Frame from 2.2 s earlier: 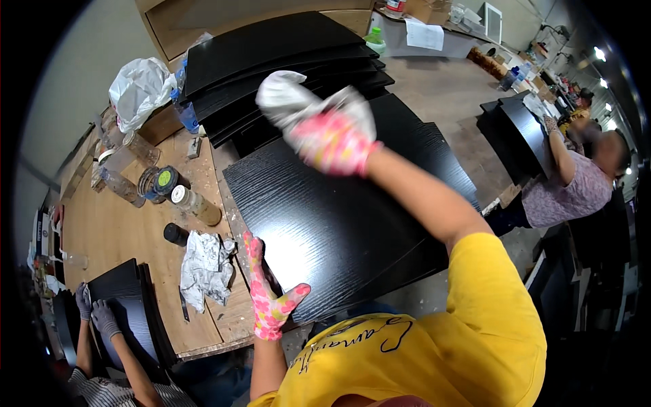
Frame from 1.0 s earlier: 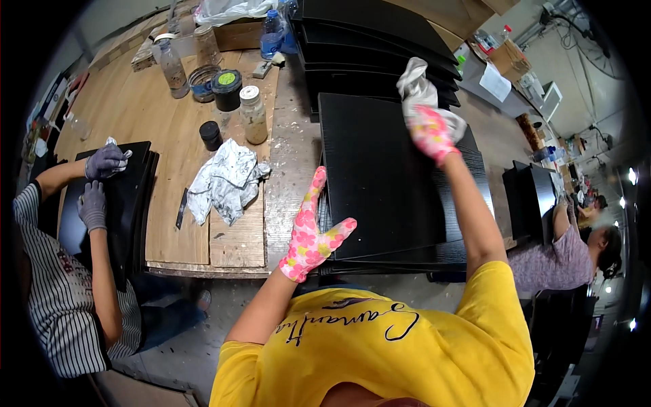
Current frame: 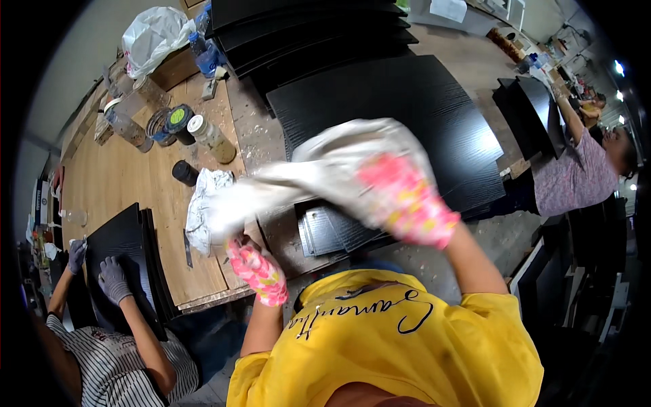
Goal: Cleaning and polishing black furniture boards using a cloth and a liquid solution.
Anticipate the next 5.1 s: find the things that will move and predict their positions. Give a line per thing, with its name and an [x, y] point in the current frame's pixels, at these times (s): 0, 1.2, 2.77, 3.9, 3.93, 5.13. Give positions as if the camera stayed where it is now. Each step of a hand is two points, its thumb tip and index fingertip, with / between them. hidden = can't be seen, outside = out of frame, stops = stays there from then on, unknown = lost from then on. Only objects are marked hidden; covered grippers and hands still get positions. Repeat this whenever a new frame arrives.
white wiping cloth: [331, 168] [416, 123] [458, 154] [491, 155] [493, 155] [426, 76]
black wood-grain board: [381, 137] [374, 151] [369, 145] [378, 142] [382, 141] outside
left hand: [249, 244]/[231, 209] [355, 69]/[350, 69] [256, 231]/[247, 203] [327, 253]/[334, 266] [324, 252]/[338, 264] [259, 29]/[254, 11]
right hand: [385, 212]/[374, 184] [442, 111]/[439, 106] [463, 132]/[462, 127] [493, 134]/[488, 125] [496, 133]/[492, 124] [426, 65]/[421, 54]

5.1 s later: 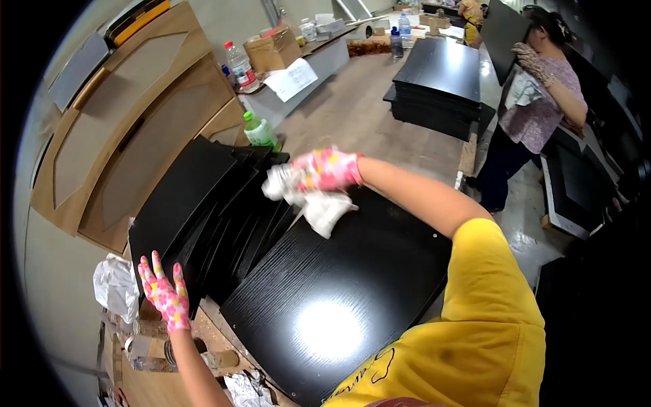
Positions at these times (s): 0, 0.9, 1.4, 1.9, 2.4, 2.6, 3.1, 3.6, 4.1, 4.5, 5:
white wiping cloth: [310, 198] [244, 340] [227, 302] [325, 228] [356, 191] [356, 227] [380, 183] [284, 360] [353, 244] [288, 200] [354, 248]
black wood-grain board: [341, 290] [341, 290] [341, 290] [341, 290] [341, 290] [341, 290] [341, 290] [341, 290] [341, 290] [330, 299] [336, 291]
left hand: [173, 269]/[159, 257] [341, 389]/[297, 395] [349, 380]/[313, 374] [341, 375]/[291, 370] [357, 402]/outside [374, 403]/outside [360, 402]/outside outside [363, 386]/[339, 387] [353, 388]/[333, 386] [344, 392]/[329, 386]
right hand: [300, 191]/[291, 181] [287, 345]/[273, 340] [253, 311]/[234, 303] [306, 269]/[282, 252] [369, 220]/[352, 205] [343, 263]/[324, 246] [379, 209]/[364, 193] [314, 393]/[290, 388] [367, 251]/[349, 233] [310, 228]/[305, 218] [377, 293]/[357, 291]

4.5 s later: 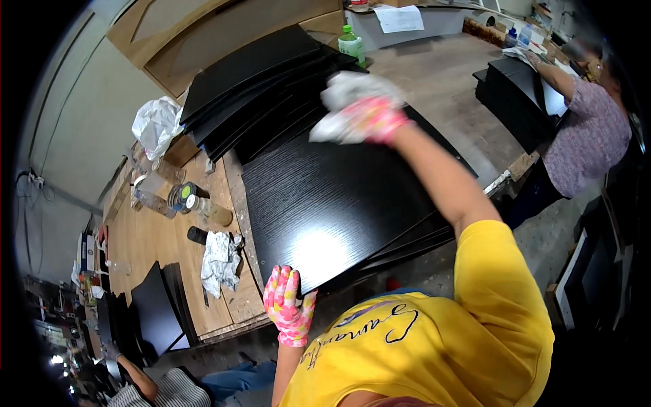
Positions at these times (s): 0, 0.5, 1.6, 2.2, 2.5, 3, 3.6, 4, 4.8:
white wiping cloth: [351, 102] [386, 157] [487, 172] [427, 153] [419, 148] [442, 134] [458, 127] [429, 128] [458, 144]
black wood-grain board: [341, 198] [349, 195] [357, 191] [343, 195] [343, 200] [349, 193] stops
white-capped bottle of yellowish liquid: [210, 211] [210, 211] [210, 211] [210, 211] [210, 211] [210, 211] [210, 163] [363, 156] [203, 210]
left hand: [311, 291]/[297, 274] [302, 290]/[293, 271] [314, 293]/[301, 271] [324, 289]/[303, 266] [327, 288]/[303, 264] [226, 222]/[197, 227] [230, 168]/[202, 150] [345, 174]/[367, 137] [208, 201]/[184, 192]
right hand: [358, 133]/[357, 124] [383, 208]/[368, 195] [494, 149]/[492, 140] [428, 175]/[424, 162] [418, 181]/[413, 170] [442, 156]/[437, 142] [454, 143]/[454, 127] [432, 150]/[427, 139] [440, 161]/[437, 152]

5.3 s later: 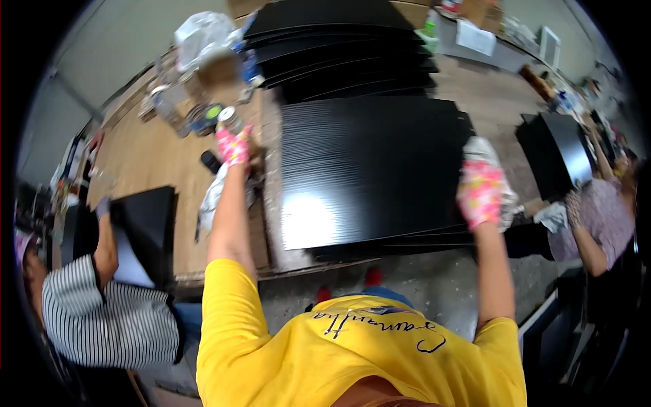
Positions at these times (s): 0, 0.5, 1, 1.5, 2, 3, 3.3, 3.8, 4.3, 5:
white wiping cloth: [486, 168] [452, 125] [428, 127] [348, 171] [501, 196] [513, 240] [503, 204] [402, 219] [450, 188] [351, 179]
black wood-grain board: [371, 171] [361, 176] [364, 176] [383, 182] [379, 180] [425, 151] [386, 138] [387, 164] stops
left hand: [251, 126]/[221, 121] [253, 165]/[240, 154] [274, 197]/[256, 183] [286, 223]/[267, 202] [289, 251]/[266, 213] [202, 81]/[197, 52] [279, 64]/[245, 68] [293, 199]/[279, 189] [300, 194]/[288, 182] [288, 198]/[279, 192]
right hand: [467, 178]/[468, 168] [427, 156]/[418, 138] [405, 161]/[394, 145] [347, 207]/[333, 189] [479, 220]/[481, 205] [538, 189]/[542, 178] [493, 119]/[494, 112] [356, 193]/[355, 173] [425, 156]/[428, 130] [302, 175]/[285, 155]

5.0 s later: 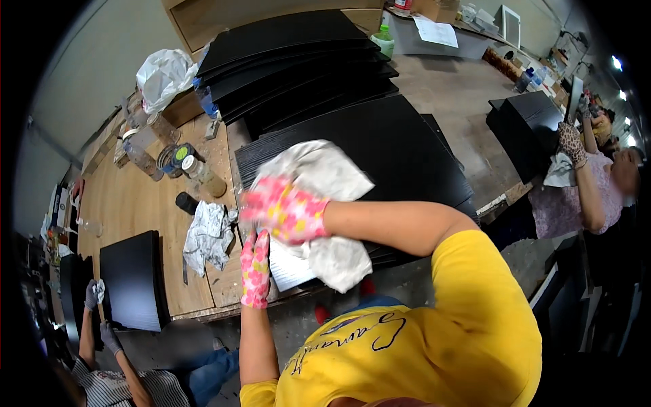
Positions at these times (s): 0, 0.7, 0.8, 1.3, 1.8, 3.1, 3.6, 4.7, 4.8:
white wiping cloth: [320, 203] [275, 206] [279, 223] [272, 263] [332, 234] [440, 157] [446, 167] [474, 213] [471, 212]
left hand: [262, 233]/[254, 226] [274, 274]/[264, 255] [257, 285]/[249, 272] [245, 245]/[236, 226] [303, 248]/[289, 223] [412, 176]/[397, 145] [414, 181]/[403, 148] [242, 163]/[229, 156] [215, 176]/[194, 171]
right hand: [273, 207]/[253, 190] [243, 219]/[219, 212] [285, 175]/[264, 162] [259, 242]/[242, 212] [315, 263]/[307, 242] [426, 143]/[422, 127] [447, 164]/[442, 155] [473, 194]/[471, 182] [474, 194]/[472, 183]

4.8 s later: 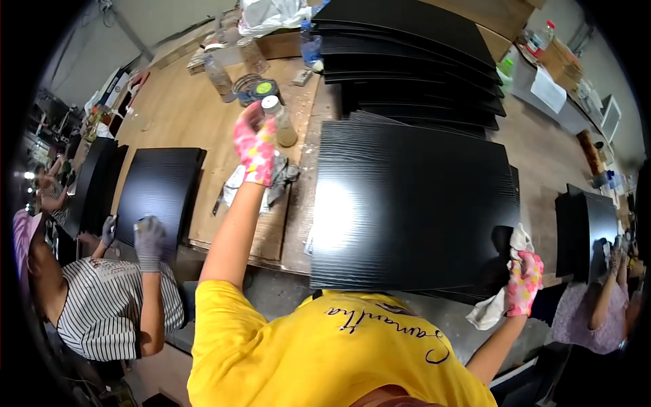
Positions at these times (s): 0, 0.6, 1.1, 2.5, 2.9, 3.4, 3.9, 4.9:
white wiping cloth: [506, 280] [514, 271] [524, 237] [501, 203] [512, 222] [513, 232] [512, 238] [480, 193]
white-capped bottle of yellowish liquid: [279, 121] [282, 87] [495, 179] [453, 142] [459, 153] [470, 158] [465, 155] [455, 142]
left hand: [294, 127]/[273, 113] [308, 100]/[281, 74] [488, 196]/[519, 167] [470, 162]/[464, 142] [476, 178]/[467, 149] [487, 184]/[473, 152] [483, 177]/[471, 153] [473, 160]/[466, 144]
right hand: [516, 265]/[520, 255] [533, 252]/[535, 244] [531, 222]/[523, 209] [502, 181]/[500, 171] [510, 224]/[509, 212] [511, 234]/[511, 224] [509, 248]/[510, 236] [471, 147]/[468, 136]

